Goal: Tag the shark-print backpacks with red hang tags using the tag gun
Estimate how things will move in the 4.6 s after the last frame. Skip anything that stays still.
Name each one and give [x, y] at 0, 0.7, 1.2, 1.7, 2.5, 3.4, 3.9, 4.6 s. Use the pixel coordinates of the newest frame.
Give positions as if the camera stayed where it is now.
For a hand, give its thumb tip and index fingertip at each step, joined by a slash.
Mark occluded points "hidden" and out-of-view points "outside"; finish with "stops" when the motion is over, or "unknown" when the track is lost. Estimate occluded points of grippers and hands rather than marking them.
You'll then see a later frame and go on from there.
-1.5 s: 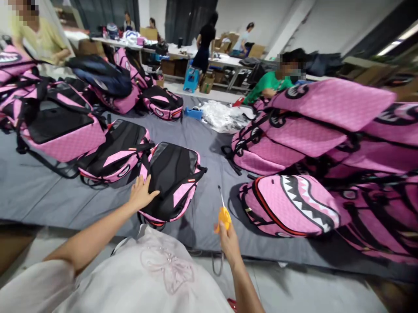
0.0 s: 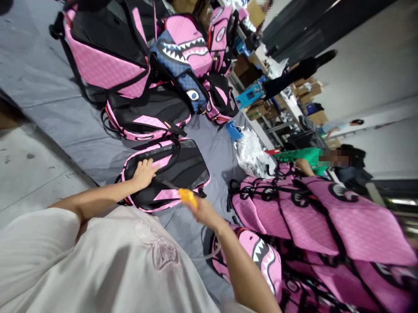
yellow tag gun: [187, 197] [194, 235] [215, 214] [159, 236] [151, 211] [146, 215] [148, 217] [123, 226]
pink shark-print backpack: [165, 175] [165, 174] [167, 169] [169, 169] [171, 169] [171, 168] stops
left hand: [154, 172]/[159, 164] [162, 185]/[161, 189] [163, 199]/[169, 189] unknown
right hand: [196, 194]/[198, 196] [196, 231]/[196, 237] [200, 223]/[201, 225] [156, 242]/[159, 244] [147, 217]/[152, 217] [143, 222]/[145, 222] [144, 221]/[145, 223] [118, 228]/[120, 230]

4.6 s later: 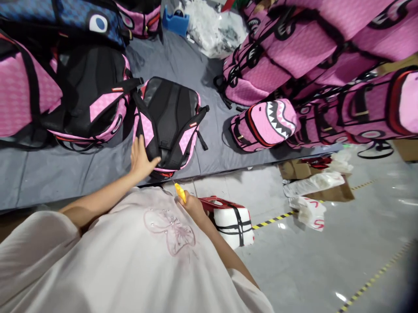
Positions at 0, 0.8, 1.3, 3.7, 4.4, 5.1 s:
yellow tag gun: [180, 193] [191, 175] [198, 186] hidden [202, 168] [197, 156]
pink shark-print backpack: [167, 126] [185, 110] [181, 115] [189, 125] [197, 124] [206, 120]
left hand: [163, 165]/[157, 146] [194, 131]/[191, 131] [181, 168]/[177, 170] [182, 101]/[174, 111] [193, 102]/[182, 109] [203, 99]/[188, 106]
right hand: [179, 197]/[181, 196] [187, 180]/[188, 179] [195, 190]/[194, 189] unknown

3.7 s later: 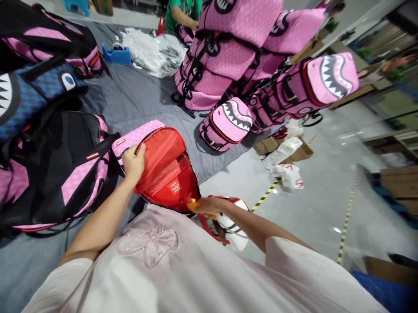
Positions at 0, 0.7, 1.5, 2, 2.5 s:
yellow tag gun: hidden [188, 193] [179, 183] [185, 175] [179, 164]
pink shark-print backpack: [160, 165] [167, 164] [174, 156] [167, 162] [173, 159]
left hand: [144, 146]/[140, 157] [155, 146]/[147, 156] [164, 141]/[152, 151] [145, 143]/[142, 136] [167, 172]/[158, 161]

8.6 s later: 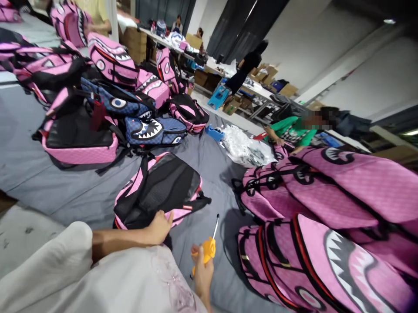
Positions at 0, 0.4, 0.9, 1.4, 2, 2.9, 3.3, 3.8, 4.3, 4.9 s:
yellow tag gun: [208, 250] [217, 271] [216, 229] [208, 220] [200, 211] [206, 231] stops
pink shark-print backpack: [160, 193] [184, 212] [183, 229] [178, 228] [177, 228] [187, 214] [189, 210] stops
left hand: [165, 227]/[172, 211] [171, 210]/[169, 192] [155, 218]/[156, 222] [153, 216]/[153, 218] [160, 222]/[157, 207] [188, 187]/[188, 188] [190, 184]/[190, 186] [188, 181]/[187, 179] [188, 186]/[187, 175] [188, 187]/[188, 175]
right hand: [200, 247]/[198, 244] [222, 271]/[210, 264] [218, 223]/[214, 231] unknown

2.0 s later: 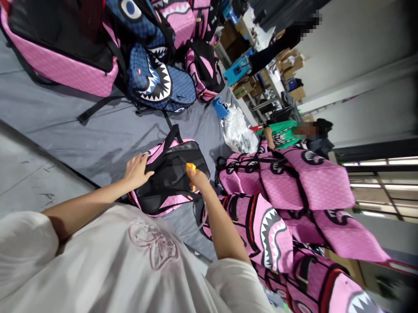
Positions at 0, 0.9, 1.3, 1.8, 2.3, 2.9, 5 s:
yellow tag gun: [191, 170] [189, 187] [190, 186] [190, 185] [189, 185] [190, 185] [169, 151]
pink shark-print backpack: [168, 178] [175, 171] [179, 169] [181, 167] [180, 169] [181, 168] [179, 163]
left hand: [153, 170]/[152, 157] [183, 149]/[183, 150] [186, 146]/[185, 148] [185, 142]/[185, 141] [183, 148]/[185, 137] [182, 148]/[186, 137] [175, 137]/[177, 136]
right hand: [189, 168]/[188, 174] [192, 187]/[181, 190] [193, 185]/[182, 189] [192, 185]/[181, 187] [192, 186]/[182, 187] [193, 185]/[181, 187] [189, 145]/[189, 147]

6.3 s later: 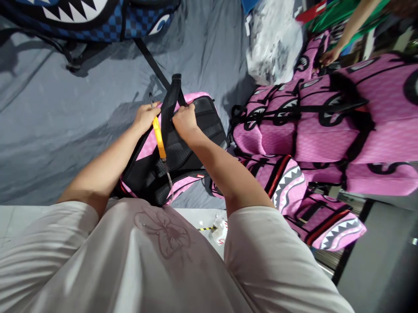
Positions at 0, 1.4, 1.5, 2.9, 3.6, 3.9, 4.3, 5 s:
yellow tag gun: [159, 138] [196, 154] [198, 151] [196, 160] [194, 161] [193, 162] [195, 162] [196, 168]
pink shark-print backpack: [175, 150] [182, 149] [182, 148] [183, 146] [182, 146] stops
left hand: [160, 109]/[160, 105] [178, 115]/[176, 93] [176, 117]/[174, 90] [188, 120]/[191, 86] [187, 121]/[190, 85] [188, 119]/[191, 86] [184, 123]/[191, 87] [190, 122]/[194, 84]

